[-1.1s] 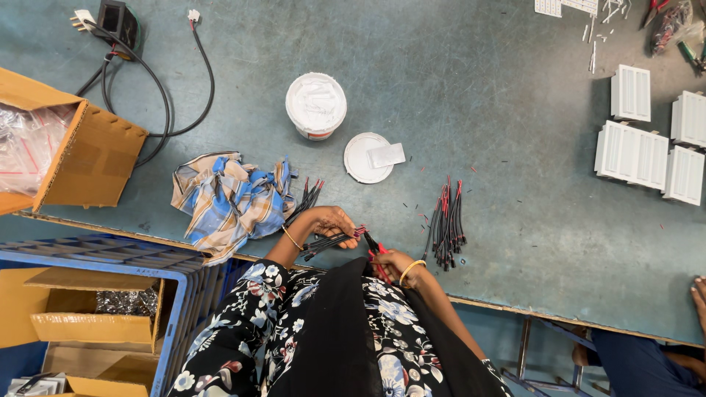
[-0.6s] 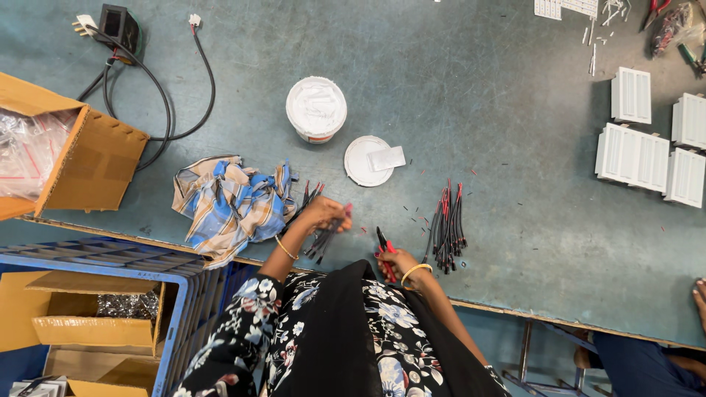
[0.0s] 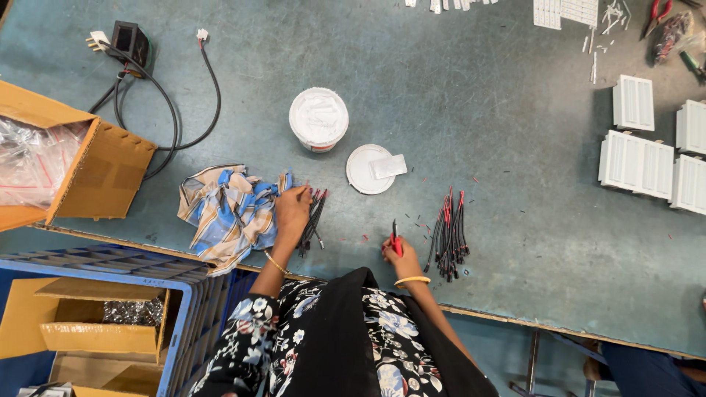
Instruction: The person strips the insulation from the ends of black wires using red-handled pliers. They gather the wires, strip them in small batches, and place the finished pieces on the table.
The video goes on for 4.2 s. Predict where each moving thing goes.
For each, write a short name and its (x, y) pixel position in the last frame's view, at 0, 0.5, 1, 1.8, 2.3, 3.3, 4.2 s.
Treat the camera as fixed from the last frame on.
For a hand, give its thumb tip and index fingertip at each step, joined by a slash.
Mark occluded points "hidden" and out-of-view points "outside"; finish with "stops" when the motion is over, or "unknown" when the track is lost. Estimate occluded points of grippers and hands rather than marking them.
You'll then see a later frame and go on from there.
red-handled pliers: (396, 240) (425, 202) (404, 204) stops
single black wire: hidden (351, 171) (366, 184) (370, 189) (354, 193) (392, 196) hidden
small bunch of black wires: hidden hidden hidden (482, 192) (475, 207) (401, 215) (385, 200)
left hand: (310, 185)/(310, 182) (361, 157)/(368, 158) (367, 164)/(367, 152) (373, 172)/(380, 161) (357, 175)/(365, 165) (400, 198)/(411, 207) (394, 206)/(400, 195)
right hand: (380, 242)/(382, 237) (431, 194)/(447, 176) (481, 210)/(491, 209) (467, 198)/(481, 198) (467, 203)/(471, 201) (392, 226)/(387, 225) (378, 206)/(376, 207)

